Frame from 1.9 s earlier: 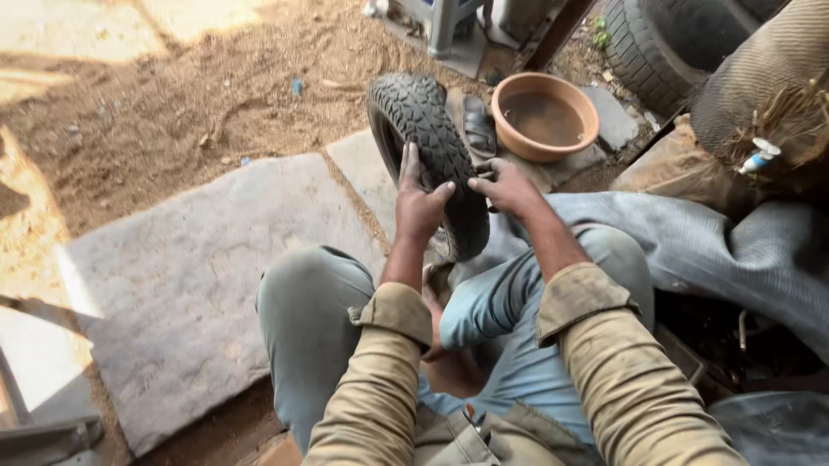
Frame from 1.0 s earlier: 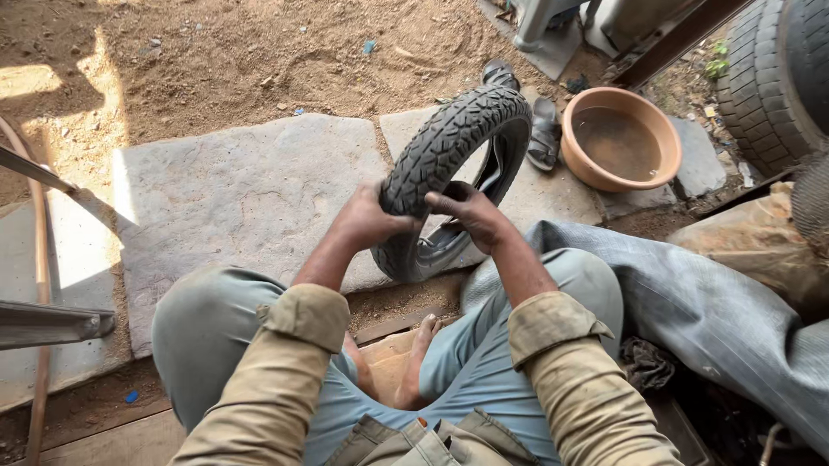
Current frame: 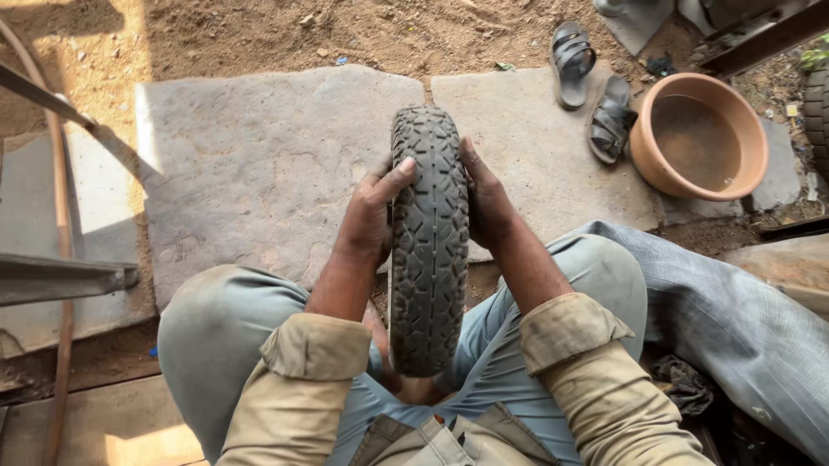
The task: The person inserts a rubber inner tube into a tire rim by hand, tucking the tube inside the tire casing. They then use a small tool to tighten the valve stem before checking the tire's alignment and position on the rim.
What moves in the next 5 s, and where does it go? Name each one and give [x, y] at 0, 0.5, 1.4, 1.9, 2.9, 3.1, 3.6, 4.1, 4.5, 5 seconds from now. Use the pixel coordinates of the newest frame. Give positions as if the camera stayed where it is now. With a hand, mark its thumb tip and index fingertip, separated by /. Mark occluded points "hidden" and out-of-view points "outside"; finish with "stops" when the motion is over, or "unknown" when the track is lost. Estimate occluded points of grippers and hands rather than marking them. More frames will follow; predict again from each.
black treaded tire on a metal rim: [427, 239] [392, 217] [404, 176] [403, 222] [410, 209] [409, 216] [406, 241] [401, 218] [399, 219] [416, 210]
left hand: [405, 162]/[416, 150] [351, 136]/[381, 140] [386, 176]/[405, 199] [362, 164]/[392, 169] [391, 195]/[407, 208] [404, 203]/[422, 211] [364, 157]/[405, 166] [350, 149]/[380, 149] [347, 145]/[389, 151] [414, 213]/[427, 211]
right hand: [467, 139]/[416, 152] [442, 224]/[410, 210] [454, 172]/[424, 196] [453, 164]/[413, 178] [457, 177]/[433, 200] [457, 186]/[432, 203] [451, 177]/[417, 194] [447, 188]/[429, 208] [441, 191]/[418, 203] [461, 167]/[433, 179]

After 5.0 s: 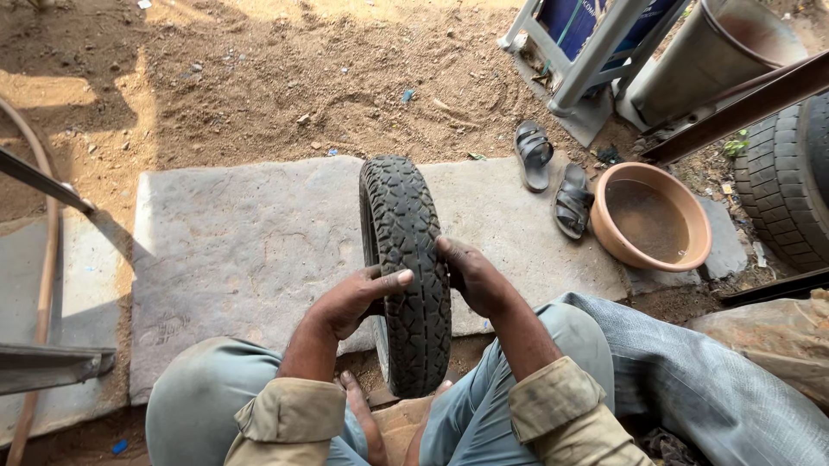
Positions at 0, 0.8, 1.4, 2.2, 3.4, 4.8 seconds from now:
black treaded tire on a metal rim: [405, 274] [400, 291] [403, 275] [405, 278] [396, 295] [386, 279]
left hand: [406, 276]/[415, 276] [387, 231]/[409, 246] [379, 214]/[396, 223] [378, 228]/[405, 237] [361, 230]/[390, 234] [347, 214]/[373, 218]
right hand: [446, 237]/[420, 247] [438, 233]/[417, 245] [752, 80]/[797, 58] [432, 277]/[417, 276] [444, 258]/[415, 267] [419, 305]/[404, 287]

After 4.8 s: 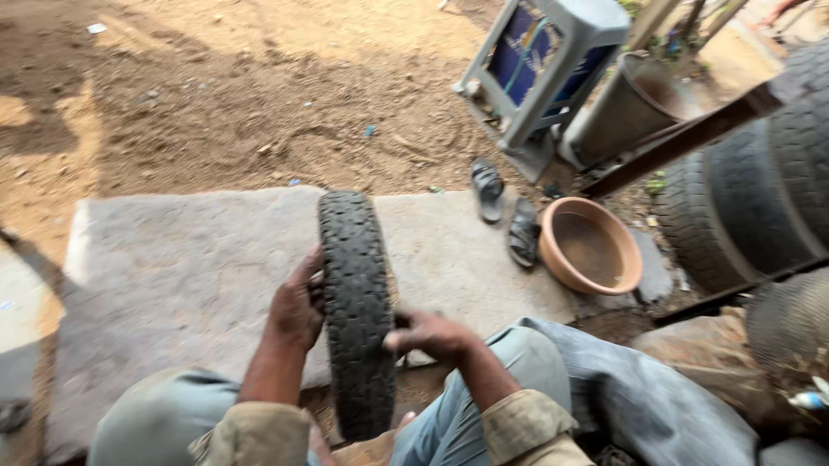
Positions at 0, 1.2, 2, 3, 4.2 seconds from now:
black treaded tire on a metal rim: [358, 315] [371, 329] [368, 318] [364, 300] [365, 305]
left hand: [318, 250]/[343, 253] [345, 264]/[362, 274] [357, 265]/[372, 276] [343, 235]/[366, 247] [352, 266]/[368, 284]
right hand: [391, 339]/[376, 322] [404, 333]/[385, 323] [400, 323]/[381, 322] [576, 145]/[607, 119] [385, 345]/[372, 319]

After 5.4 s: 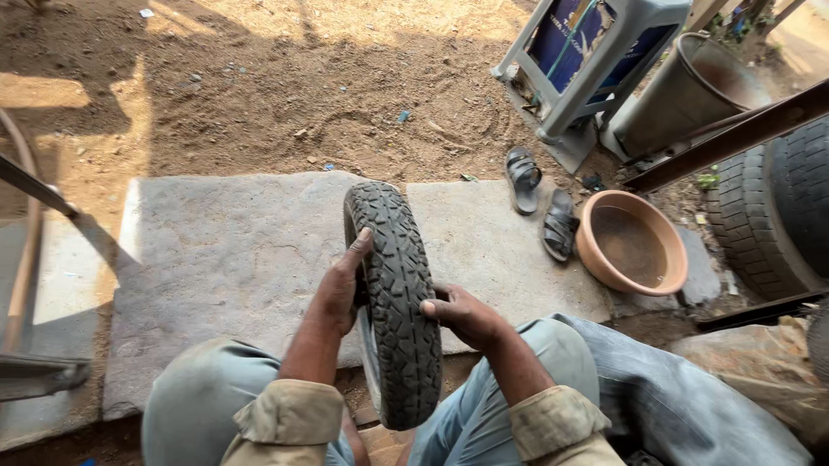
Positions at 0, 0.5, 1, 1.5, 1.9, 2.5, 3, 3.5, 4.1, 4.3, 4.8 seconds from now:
black treaded tire on a metal rim: [394, 303] [392, 301] [390, 298] [381, 290] [383, 278] [387, 294] [392, 297] [390, 293] [382, 270] [380, 260] [388, 282]
left hand: [366, 231]/[391, 241] [365, 238]/[391, 244] [362, 241]/[385, 242] [341, 230]/[365, 235] [364, 236]/[384, 247] [356, 231]/[376, 231] [363, 230]/[387, 244] [360, 231]/[384, 239] [354, 223]/[370, 242] [364, 232]/[385, 235] [360, 233]/[385, 235]
right hand: [426, 306]/[403, 294] [424, 297]/[397, 289] [423, 303]/[394, 294] [423, 339]/[399, 310] [420, 313]/[401, 297] [434, 286]/[407, 289] [430, 303]/[406, 302] [437, 285]/[414, 287] [438, 276]/[416, 287] [430, 284]/[405, 287] [436, 275]/[405, 279]

